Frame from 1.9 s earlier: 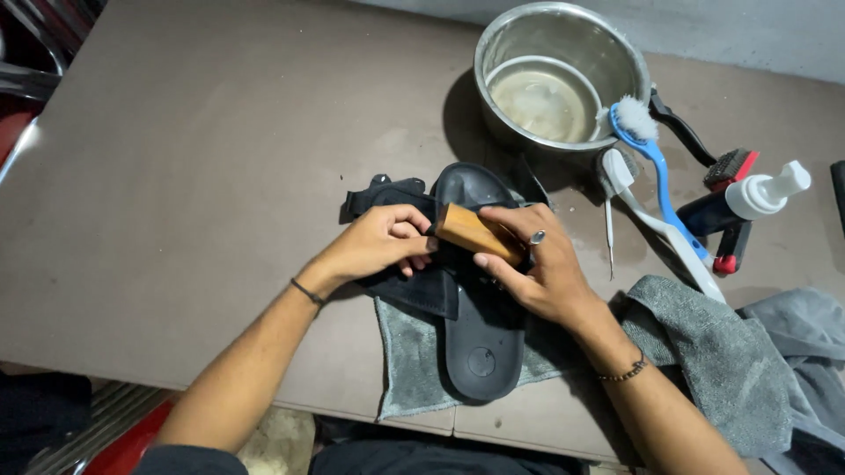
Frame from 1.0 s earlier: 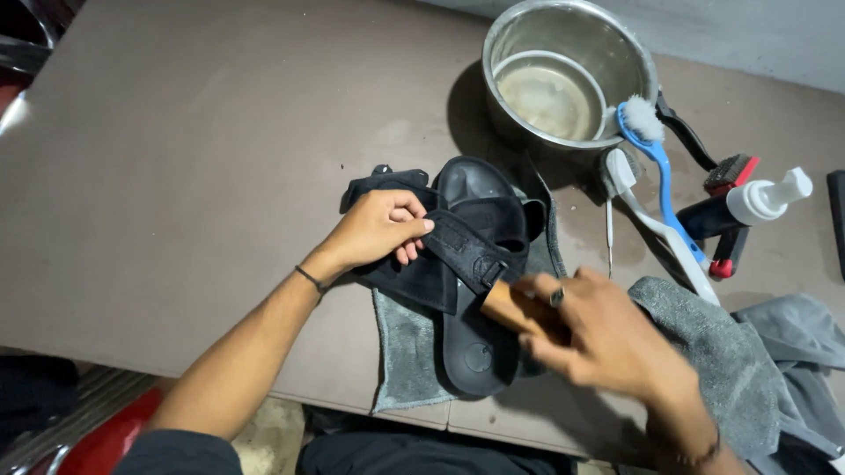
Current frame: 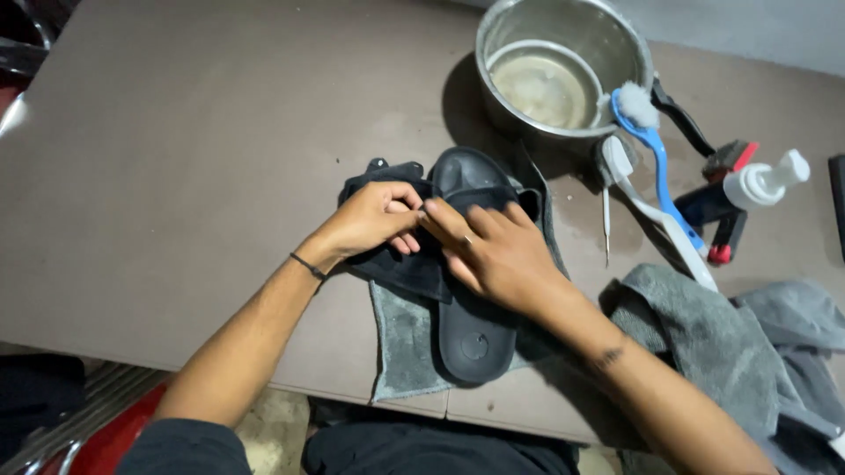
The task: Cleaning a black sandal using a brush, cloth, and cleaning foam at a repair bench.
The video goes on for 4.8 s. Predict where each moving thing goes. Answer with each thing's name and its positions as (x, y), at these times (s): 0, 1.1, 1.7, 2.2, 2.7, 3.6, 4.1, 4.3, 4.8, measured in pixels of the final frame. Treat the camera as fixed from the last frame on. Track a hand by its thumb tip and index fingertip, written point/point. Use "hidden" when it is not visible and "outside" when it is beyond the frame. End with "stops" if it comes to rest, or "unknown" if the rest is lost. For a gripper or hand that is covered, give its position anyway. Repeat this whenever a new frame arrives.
wooden scrub brush: (457, 241) (520, 263) (458, 219) (561, 264) (542, 244) (535, 263) (534, 285) (536, 262) (539, 276)
left hand: (422, 217)/(425, 216) (422, 217)/(422, 212) (422, 220)/(426, 214) (426, 216)/(419, 218) (428, 217)/(428, 214) (480, 266)/(479, 255) (483, 266)/(491, 254) stops
right hand: (443, 261)/(441, 227) (511, 295)/(531, 282) (448, 233)/(438, 191) (560, 281)/(540, 230) (523, 266)/(547, 210) (524, 282)/(524, 228) (525, 309)/(518, 263) (526, 286)/(535, 238) (532, 299)/(529, 256)

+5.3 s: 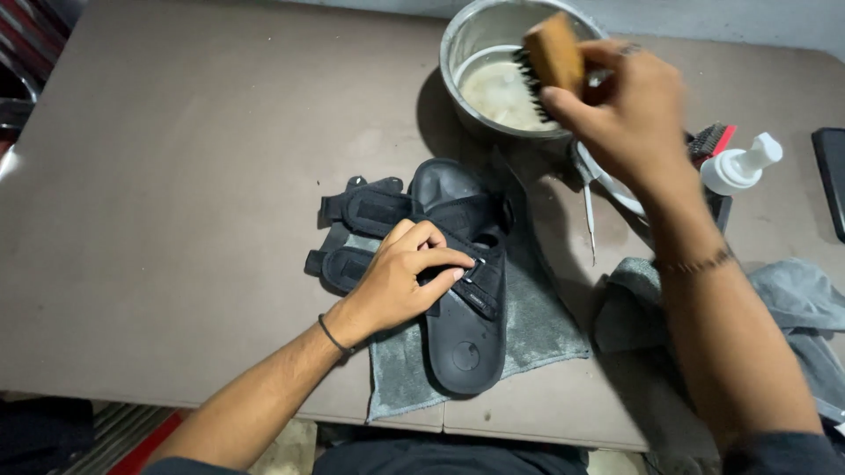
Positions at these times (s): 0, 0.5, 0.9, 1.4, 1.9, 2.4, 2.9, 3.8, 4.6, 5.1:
wooden scrub brush: (552, 63) (507, 81) (507, 36) (515, 164) (525, 270) (526, 288) (521, 270) (532, 269) (544, 247) (501, 280)
left hand: (460, 272)/(472, 266) (456, 272)/(468, 266) (455, 273)/(468, 266) (456, 272)/(467, 264) (460, 270)/(468, 263) (458, 270)/(469, 262) (458, 269)/(465, 262) (458, 271)/(468, 263) (455, 266)/(466, 251) (440, 246)/(452, 234)
right hand: (543, 98)/(564, 54) (508, 78)/(528, 91) (504, 53)/(530, 55) (510, 193)/(519, 162) (522, 289)/(515, 247) (518, 306)/(508, 265) (520, 291)/(510, 245) (528, 292)/(519, 247) (542, 269)/(545, 224) (498, 299)/(495, 257)

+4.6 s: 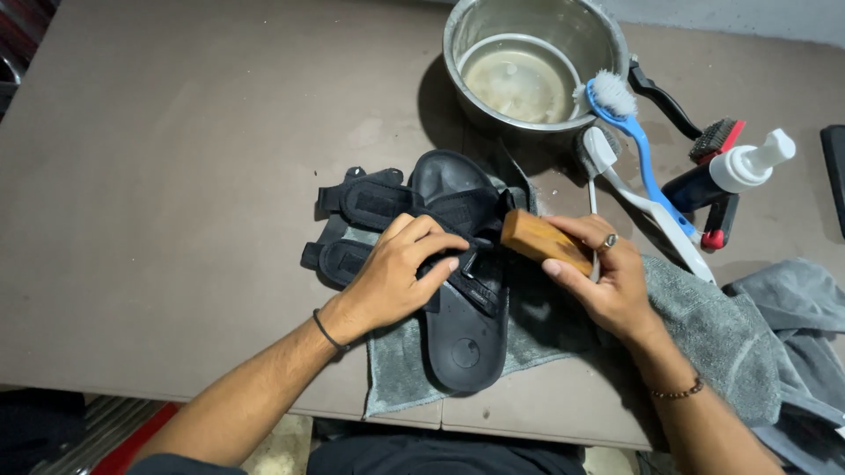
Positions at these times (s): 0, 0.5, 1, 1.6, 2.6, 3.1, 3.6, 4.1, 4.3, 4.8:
wooden scrub brush: (547, 243) (502, 277) (548, 229) (502, 264) (485, 284) (506, 271) (509, 255) (492, 274) (496, 267) (502, 260)
left hand: (455, 262)/(467, 246) (440, 241)/(453, 228) (454, 274)/(481, 260) (430, 255)/(446, 253) (430, 241)/(431, 226) (431, 242)/(432, 228) (431, 243)/(433, 229) (431, 241)/(432, 227) (431, 241)/(433, 227) (411, 220)/(423, 208)
right hand: (545, 266)/(548, 219) (499, 296)/(496, 252) (554, 242)/(561, 201) (497, 286)/(493, 244) (486, 305)/(472, 263) (502, 294)/(495, 245) (507, 278)/(503, 230) (496, 306)/(484, 259) (498, 290)/(482, 242) (500, 293)/(492, 245)

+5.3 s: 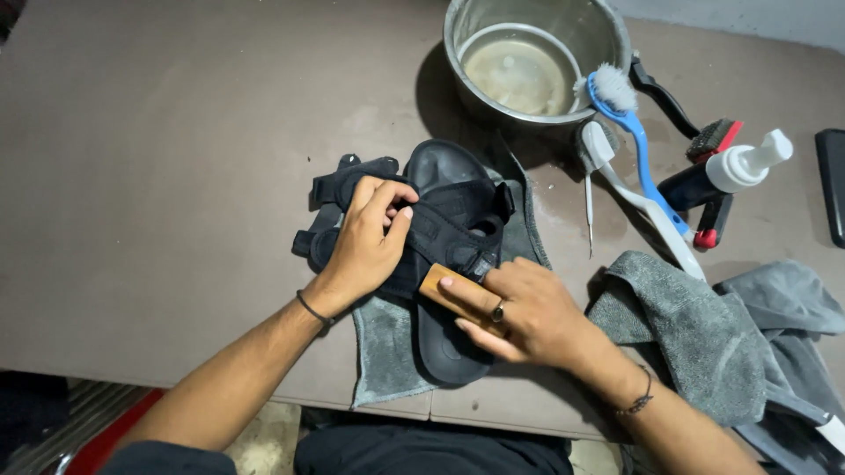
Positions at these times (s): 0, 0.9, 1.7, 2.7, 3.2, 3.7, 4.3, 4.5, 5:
wooden scrub brush: (462, 298) (510, 244) (543, 233) (437, 242) (485, 287) (434, 223) (476, 240) (478, 240) (462, 252)
left hand: (407, 208)/(415, 197) (408, 211)/(416, 200) (406, 210)/(415, 199) (390, 195)/(399, 193) (395, 213)/(401, 201) (388, 206)/(400, 190) (397, 198)/(404, 191) (404, 188)/(405, 191) (403, 220)/(415, 191)
right hand: (464, 324)/(445, 288) (512, 268)/(498, 223) (539, 253)/(529, 210) (448, 263)/(436, 224) (493, 311)/(487, 262) (443, 252)/(442, 204) (476, 269)/(491, 229) (478, 268)/(488, 222) (468, 277)/(456, 228)

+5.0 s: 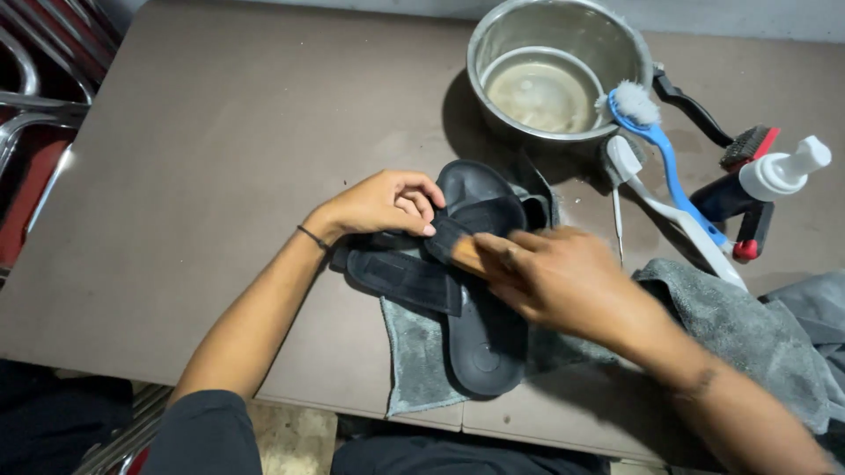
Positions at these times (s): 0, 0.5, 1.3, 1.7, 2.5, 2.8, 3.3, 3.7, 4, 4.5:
wooden scrub brush: (488, 263) (472, 245) (507, 292) (507, 291) (502, 299) (448, 238) (467, 272) (483, 273) (461, 262) (519, 258)
right hand: (494, 286)/(481, 240) (471, 263)/(464, 232) (507, 299)/(485, 276) (514, 301)/(488, 278) (514, 306)/(494, 287) (457, 251)/(437, 228) (475, 275)/(453, 253) (497, 291)/(478, 261) (473, 274)/(457, 247) (533, 277)/(506, 236)

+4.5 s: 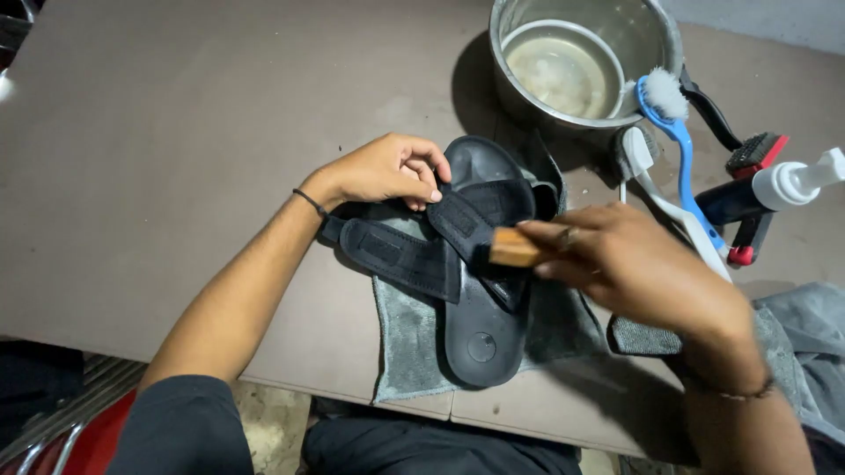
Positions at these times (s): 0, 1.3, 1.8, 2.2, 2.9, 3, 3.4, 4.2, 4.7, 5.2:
wooden scrub brush: (531, 249) (593, 258) stops
grey microfiber cloth: (739, 346) (739, 346) (739, 346) (739, 346) (687, 325) (741, 337) (554, 266) (516, 263) (530, 258) (613, 289)
left hand: (440, 199)/(445, 186) (497, 253)/(499, 227) (500, 265)/(517, 238) (494, 259)/(505, 237) (466, 185)/(472, 184) (452, 165)/(445, 163) (443, 181)/(422, 188) (436, 199)/(430, 197) (452, 173)/(432, 203) (444, 219)/(413, 211)

